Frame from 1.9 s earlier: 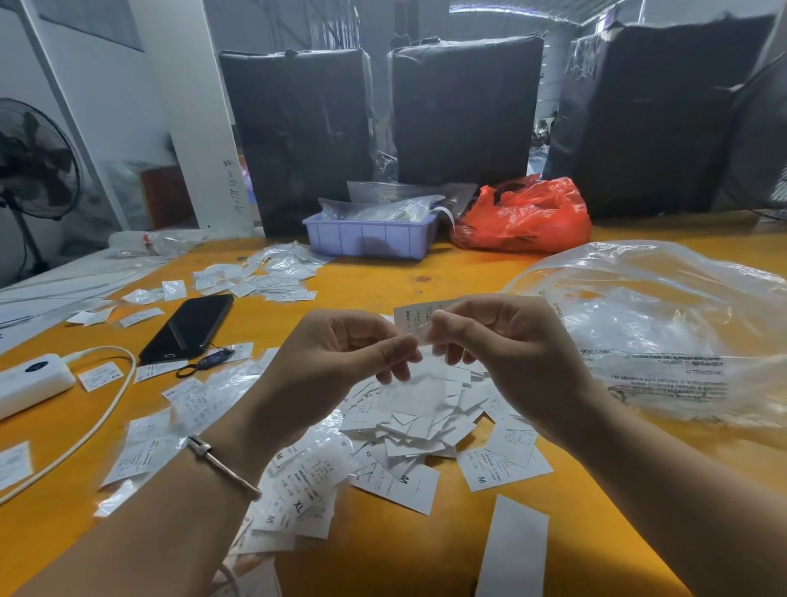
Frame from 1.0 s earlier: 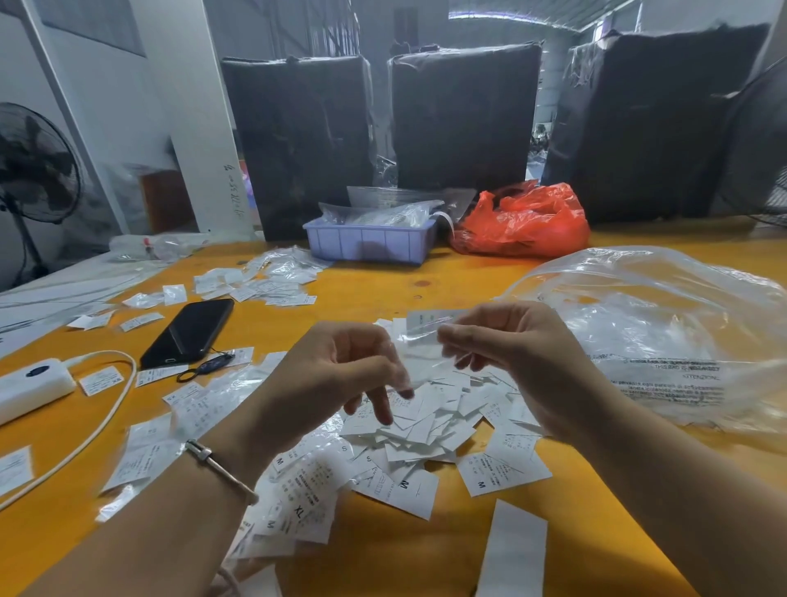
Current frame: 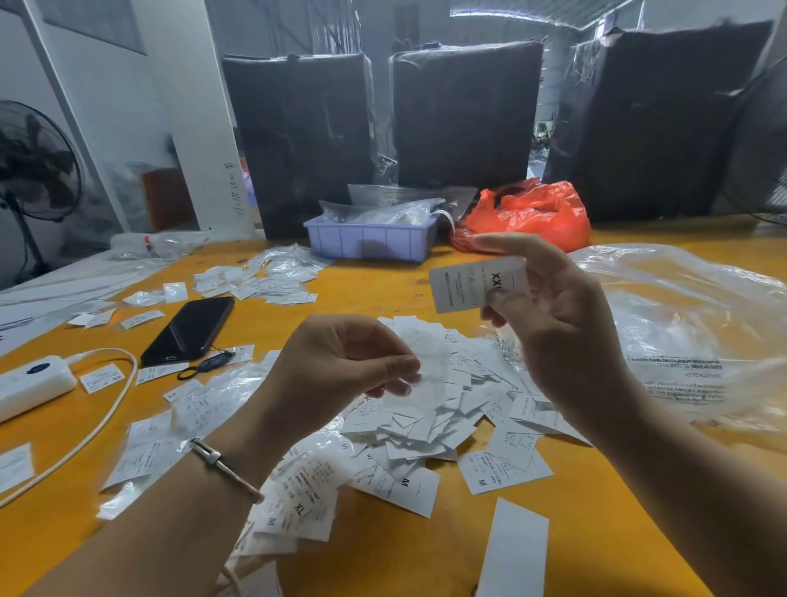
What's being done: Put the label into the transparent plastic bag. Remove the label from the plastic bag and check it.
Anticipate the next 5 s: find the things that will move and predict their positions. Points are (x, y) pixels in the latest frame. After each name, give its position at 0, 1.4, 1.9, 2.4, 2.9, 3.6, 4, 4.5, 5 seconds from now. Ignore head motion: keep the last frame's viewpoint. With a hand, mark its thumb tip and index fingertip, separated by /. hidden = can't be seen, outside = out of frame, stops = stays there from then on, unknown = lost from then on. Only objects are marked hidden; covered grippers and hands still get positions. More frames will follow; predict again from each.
white XXL size label: (478, 284) (443, 359) (425, 346) (405, 368) (378, 381) hidden hidden hidden hidden
small transparent plastic bag: (418, 375) (411, 398) (399, 382) (398, 375) (378, 381) hidden hidden hidden hidden
left hand: (418, 366)/(411, 361) (425, 373)/(426, 376) (417, 357)/(419, 360) (416, 357)/(415, 359) (403, 350)/(401, 352) (291, 387)/(307, 396) (317, 355)/(343, 362) (342, 364)/(360, 373) (400, 352)/(398, 335)
right hand: (490, 286)/(472, 243) (452, 341)/(436, 320) (451, 320)/(445, 298) (434, 347)/(431, 337) (437, 347)/(425, 344) (573, 337)/(589, 320) (575, 336)/(597, 315) (585, 310)/(577, 328) (458, 336)/(461, 358)

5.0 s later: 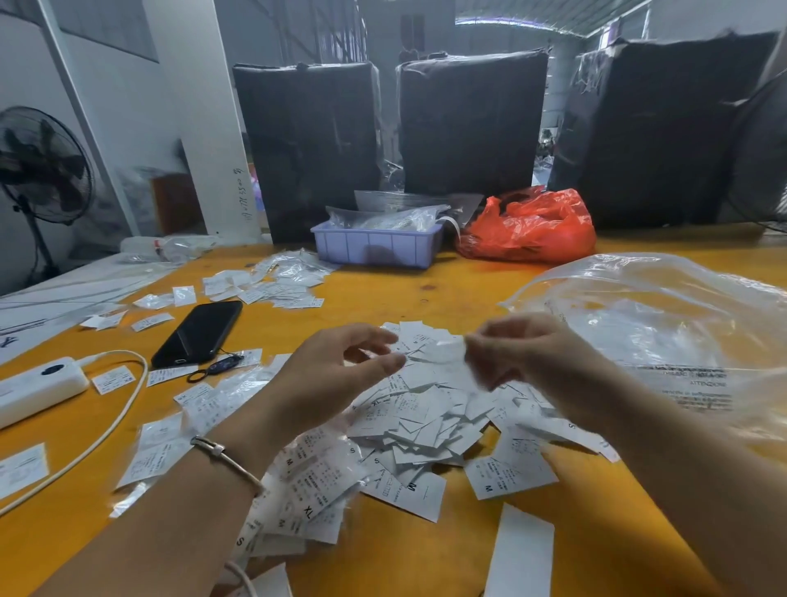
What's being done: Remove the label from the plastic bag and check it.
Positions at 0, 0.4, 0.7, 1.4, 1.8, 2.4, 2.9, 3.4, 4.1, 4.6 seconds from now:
white M size label: hidden hidden hidden (456, 348) (454, 342) (452, 354) (450, 346) (488, 322) (457, 316) (456, 326)
small transparent plastic bag: (445, 353) (439, 389) (387, 354) (393, 345) (396, 346) (410, 341) (419, 370) stops
left hand: (408, 358)/(405, 340) (415, 392)/(421, 382) (385, 357)/(377, 356) (376, 331)/(389, 327) (401, 348)/(390, 329) (394, 344)/(399, 337) (415, 402)/(424, 377) (421, 365)/(422, 369) (419, 364)/(420, 357) (420, 364)/(421, 358)
right hand: (464, 343)/(468, 364) (430, 358)/(437, 393) (454, 392)/(438, 370) (466, 341)/(477, 343) (466, 346)/(458, 287) (461, 353)/(435, 352) (430, 358)/(427, 362) (476, 336)/(467, 307) (469, 309)/(469, 317) (471, 314)/(465, 322)

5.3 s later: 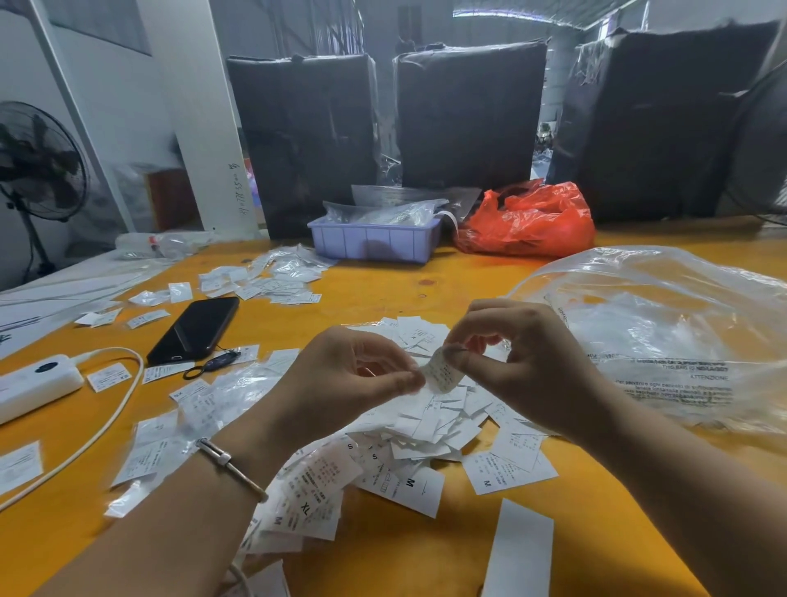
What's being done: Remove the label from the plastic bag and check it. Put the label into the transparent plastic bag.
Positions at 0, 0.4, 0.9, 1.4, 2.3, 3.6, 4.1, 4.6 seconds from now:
white M size label: (445, 368) (421, 376) (401, 381) (410, 389) hidden hidden hidden hidden
small transparent plastic bag: (416, 391) (413, 384) (401, 381) (410, 387) hidden hidden hidden hidden
small transparent plastic bag: hidden hidden hidden hidden hidden (416, 365) (418, 384) (416, 387)
left hand: (428, 382)/(426, 376) (428, 374)/(426, 371) (420, 360)/(421, 360) (427, 364)/(421, 362) (322, 390)/(312, 400) (412, 361)/(412, 360) (430, 414)/(433, 403) (425, 395)/(423, 405)
right hand: (446, 349)/(444, 356) (428, 365)/(421, 347) (438, 351)/(419, 352) (434, 360)/(443, 360) (578, 339)/(589, 325) (429, 342)/(415, 358) (430, 368)/(420, 357) (418, 368)/(413, 365)

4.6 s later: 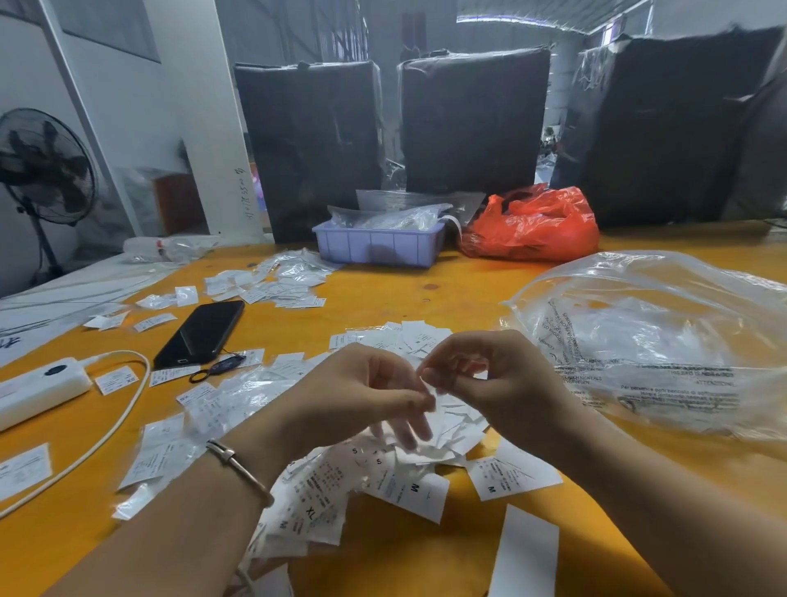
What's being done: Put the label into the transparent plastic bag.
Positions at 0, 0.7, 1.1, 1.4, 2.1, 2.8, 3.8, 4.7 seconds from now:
white L size label: hidden hidden (462, 312) (444, 300) (438, 323) (436, 329) (419, 364) (332, 380)
small transparent plastic bag: (421, 391) (410, 371) (399, 367) (407, 374) (410, 375) (410, 376) (401, 391) (332, 378)
left hand: (430, 400)/(428, 409) (407, 359)/(415, 356) (417, 375)/(400, 375) (426, 387)/(407, 381) (430, 394)/(415, 384) (428, 392)/(416, 384) (435, 384)/(417, 389) (343, 362)/(345, 344)
right hand: (423, 373)/(418, 370) (435, 361)/(428, 360) (485, 307)/(487, 304) (464, 302)/(470, 297) (460, 313)/(466, 314) (461, 319)/(465, 319) (433, 363)/(429, 328) (535, 315)/(525, 302)

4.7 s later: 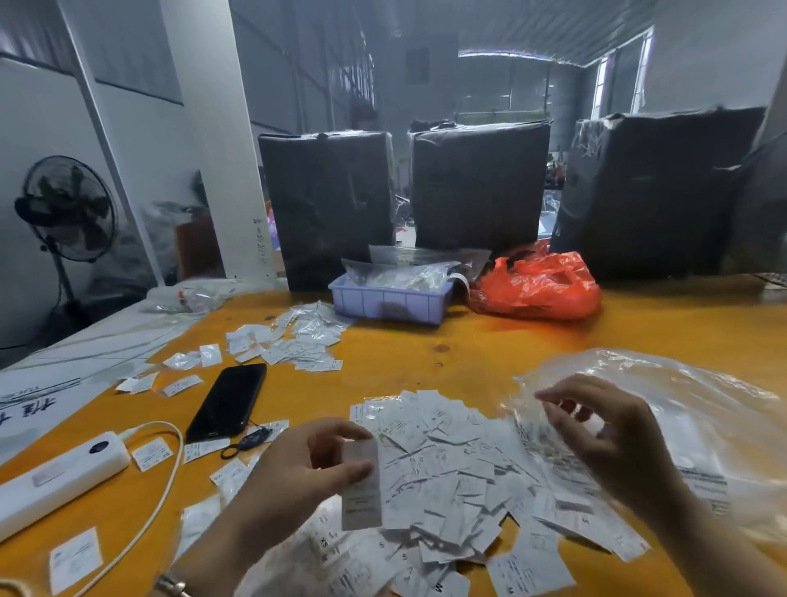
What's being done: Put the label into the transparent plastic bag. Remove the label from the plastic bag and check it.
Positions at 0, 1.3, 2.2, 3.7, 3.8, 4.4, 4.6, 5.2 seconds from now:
white S size label: hidden hidden hidden (548, 497) (544, 481) (484, 464) (484, 452) (487, 471)
small transparent plastic bag: hidden hidden hidden (442, 493) (445, 486) (443, 462) (451, 462) (464, 464)
left hand: (371, 464)/(373, 448) (425, 473)/(429, 470) (452, 507)/(436, 473) (421, 483)/(443, 481) (416, 484)/(443, 475) (436, 472)/(440, 455) (440, 465)/(452, 475) (465, 485)/(462, 488)
right hand: (543, 415)/(534, 405) (617, 424)/(600, 418) (631, 430)/(608, 414) (527, 484)/(543, 487) (523, 471)/(534, 473) (505, 467)/(487, 456) (495, 453)/(477, 446) (484, 462)/(480, 469)

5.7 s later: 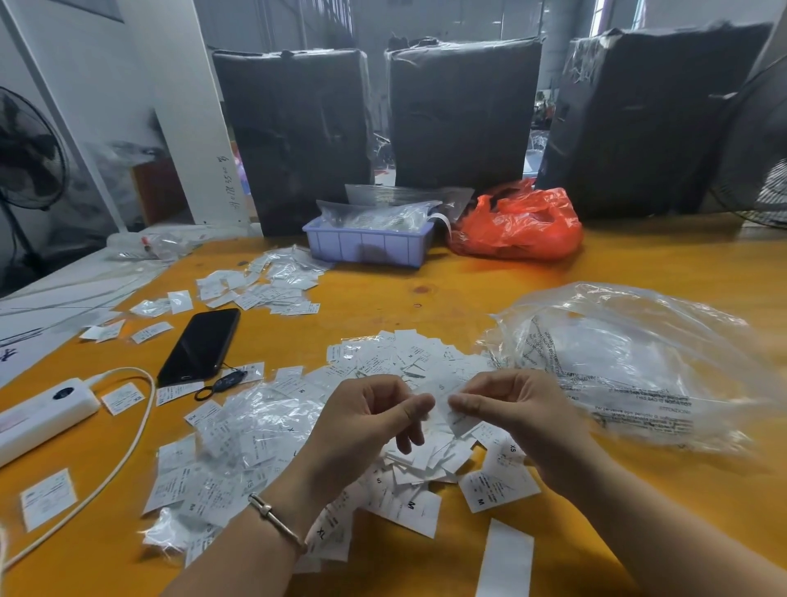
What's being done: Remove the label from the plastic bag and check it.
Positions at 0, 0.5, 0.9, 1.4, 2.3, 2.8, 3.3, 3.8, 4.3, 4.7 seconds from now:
white S size label: (460, 410) (440, 412) (493, 340) (464, 362) (455, 385) (449, 397) (431, 423) (428, 437) (418, 439) (301, 452)
small transparent plastic bag: (440, 401) (430, 402) (428, 431) (440, 443) (427, 443) (434, 441) (427, 438) (428, 439) (418, 437) (303, 449)
left hand: (436, 402)/(422, 422) (425, 391)/(422, 396) (443, 419)/(430, 422) (462, 438)/(442, 440) (457, 432)/(438, 436) (459, 428)/(436, 438) (446, 420)/(431, 435) (442, 406)/(436, 411) (418, 401)/(427, 397) (315, 401)/(319, 413)
right hand: (454, 400)/(450, 405) (439, 418)/(437, 419) (490, 360)/(495, 302) (454, 385)/(477, 302) (481, 395)/(463, 330) (465, 397)/(451, 350) (458, 399)/(439, 387) (437, 418)/(441, 411) (452, 396)/(447, 408) (592, 376)/(579, 346)

